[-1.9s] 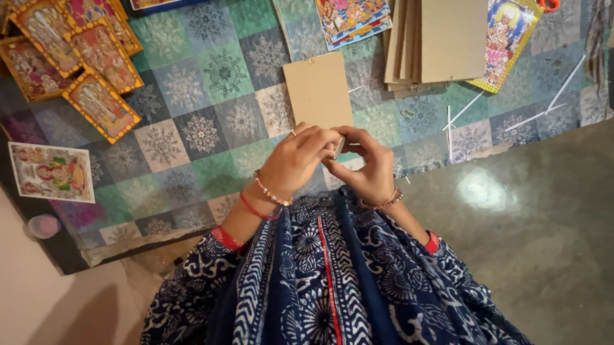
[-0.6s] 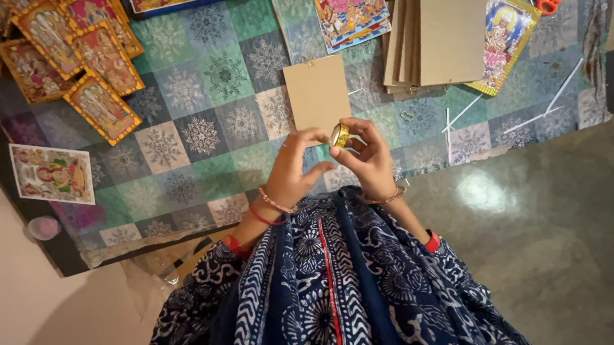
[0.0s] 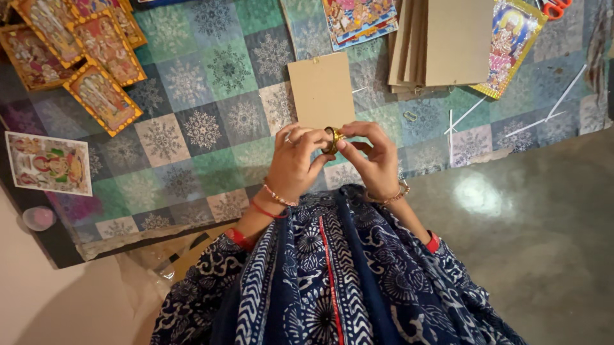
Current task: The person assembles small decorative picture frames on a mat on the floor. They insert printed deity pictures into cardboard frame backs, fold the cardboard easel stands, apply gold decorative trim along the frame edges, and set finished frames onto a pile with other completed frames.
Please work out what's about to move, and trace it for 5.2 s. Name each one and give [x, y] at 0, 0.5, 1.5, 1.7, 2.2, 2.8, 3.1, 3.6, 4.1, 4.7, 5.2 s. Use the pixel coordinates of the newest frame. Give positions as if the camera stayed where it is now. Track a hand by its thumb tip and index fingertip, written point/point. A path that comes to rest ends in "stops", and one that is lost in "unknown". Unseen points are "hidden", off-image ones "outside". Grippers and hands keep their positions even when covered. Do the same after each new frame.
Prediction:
gold tape roll: [330, 141] [305, 150] [292, 140] stops
left hand: [333, 156]/[324, 137] [317, 155]/[312, 142] [309, 142]/[300, 142] [310, 143]/[300, 143] [311, 140]/[302, 140] [313, 141]/[304, 139] [313, 141]/[304, 140] [313, 142]/[304, 141] [311, 142]/[303, 143] [314, 142]/[303, 143] [318, 138]/[304, 140]
right hand: [341, 145]/[344, 131] [345, 142]/[342, 139] [340, 142]/[340, 142] [341, 141]/[340, 141] [340, 139]/[342, 138] [340, 138]/[343, 138] [339, 138]/[343, 139] [340, 138]/[343, 138] [339, 138]/[344, 139] [335, 134]/[363, 130] [329, 134]/[367, 121]

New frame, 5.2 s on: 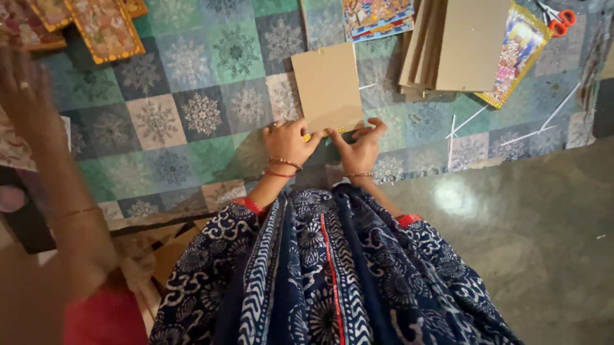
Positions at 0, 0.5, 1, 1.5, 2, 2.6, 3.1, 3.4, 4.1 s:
gold tape roll: [306, 137] [311, 138] [310, 142] [310, 146] [309, 150] [309, 150] [309, 150] [332, 138] hidden
cardboard-backed red deity picture: [327, 90] [328, 89] [326, 87] [330, 85] [331, 85] [332, 86] [332, 87] [334, 82] [318, 117]
left hand: [319, 133]/[304, 134] [316, 131]/[303, 127] [319, 120]/[295, 93] [322, 119]/[298, 89] [319, 108]/[297, 84] [320, 92]/[307, 91] [319, 95]/[298, 78] [327, 89]/[305, 67] [286, 90]/[275, 68]
right hand: [331, 129]/[370, 119] [354, 124]/[378, 115] [345, 113]/[363, 101] [342, 107]/[361, 99] [346, 112]/[366, 93] [344, 115]/[363, 96] [342, 122]/[351, 101] [331, 136]/[337, 115] [350, 109]/[348, 104]

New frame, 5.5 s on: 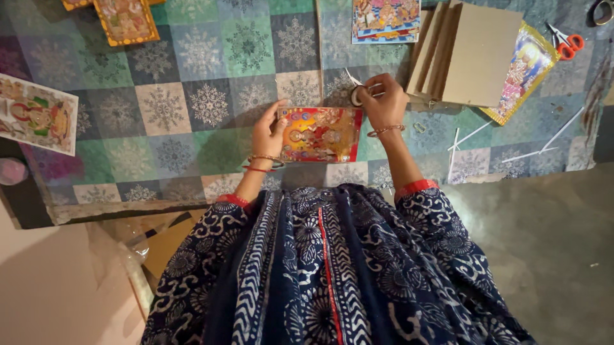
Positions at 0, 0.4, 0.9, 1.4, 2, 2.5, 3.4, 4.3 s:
left hand: [285, 119]/[284, 100] [285, 121]/[285, 101] [287, 123]/[287, 103] [275, 144]/[272, 128] [290, 153]/[281, 126] [292, 156]/[282, 128] [288, 156]/[282, 128] [285, 151]/[282, 124]
right hand: [361, 88]/[369, 85] [363, 83]/[371, 78] [357, 78]/[374, 68] [362, 135]/[366, 120] [361, 130]/[365, 113] [360, 129]/[365, 113] [359, 130]/[366, 111] [361, 153]/[364, 135]

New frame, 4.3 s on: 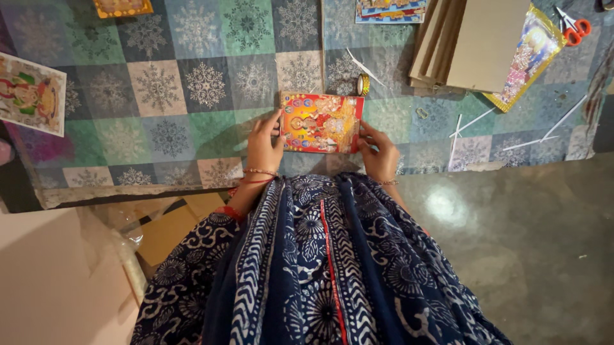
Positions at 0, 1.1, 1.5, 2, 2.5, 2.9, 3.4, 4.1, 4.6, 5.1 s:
cardboard-backed red deity picture: [320, 123] [320, 123] [320, 123] [320, 123] [320, 124] [320, 124] [320, 125] [318, 109] stops
left hand: [283, 138]/[279, 110] [284, 139]/[280, 109] [284, 139]/[279, 110] [284, 139]/[279, 109] [279, 138]/[279, 111] [279, 138]/[279, 110] [284, 152]/[282, 110] [279, 133]/[282, 98] [339, 135]/[350, 82] [348, 144]/[351, 81]
right hand: [360, 141]/[364, 122] [358, 142]/[362, 117] [357, 141]/[359, 115] [357, 140]/[358, 115] [357, 141]/[358, 115] [346, 153]/[358, 115] [341, 157]/[358, 114] [345, 142]/[356, 97] [349, 137]/[355, 97] [370, 75]/[371, 54]

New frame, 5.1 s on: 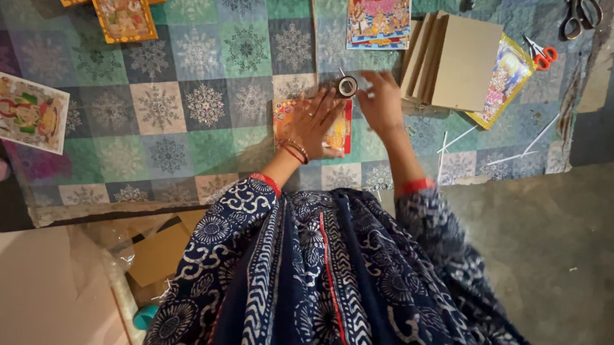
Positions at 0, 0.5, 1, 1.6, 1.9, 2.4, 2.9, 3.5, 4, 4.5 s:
gold tape roll: [347, 86] [340, 83] [335, 80] [330, 83] [327, 85] [327, 85] [329, 93] [325, 112] [325, 116] [331, 117]
right hand: [359, 93]/[359, 74] [358, 77]/[350, 70] [353, 80]/[349, 74] [355, 86]/[354, 75] [358, 90]/[361, 74] [358, 88]/[360, 76] [360, 95]/[361, 85] [357, 115]/[356, 105] [354, 118]/[355, 109] [356, 120]/[353, 111]

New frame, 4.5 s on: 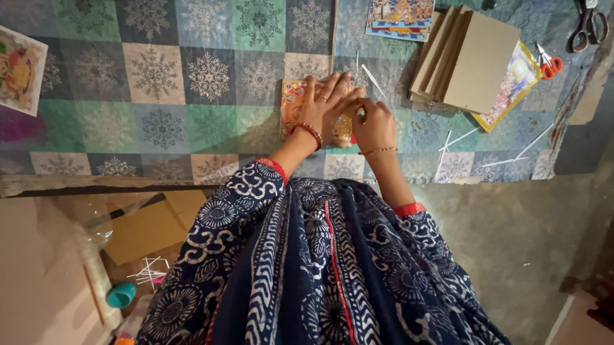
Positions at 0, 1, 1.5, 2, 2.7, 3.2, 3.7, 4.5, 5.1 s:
gold tape roll: [362, 114] [355, 136] [355, 137] [354, 142] [348, 150] [349, 151] [360, 151] [361, 156] [367, 133]
cardboard-backed red deity picture: [320, 113] [316, 114] [316, 114] [317, 114] [314, 114] [314, 111] [317, 111] [317, 110] [321, 134]
left hand: [346, 147]/[360, 86] [344, 148]/[359, 92] [344, 149]/[359, 91] [345, 149]/[360, 92] [343, 141]/[354, 122] [329, 146]/[352, 107] [335, 145]/[355, 98] [337, 147]/[359, 101] [349, 141]/[363, 117]
right hand: [361, 111]/[359, 101] [355, 135]/[355, 125] [358, 135]/[354, 126] [357, 146]/[354, 131] [348, 154]/[351, 134] [349, 152]/[349, 136] [355, 147]/[359, 136] [355, 150]/[357, 138] [362, 134]/[368, 125]

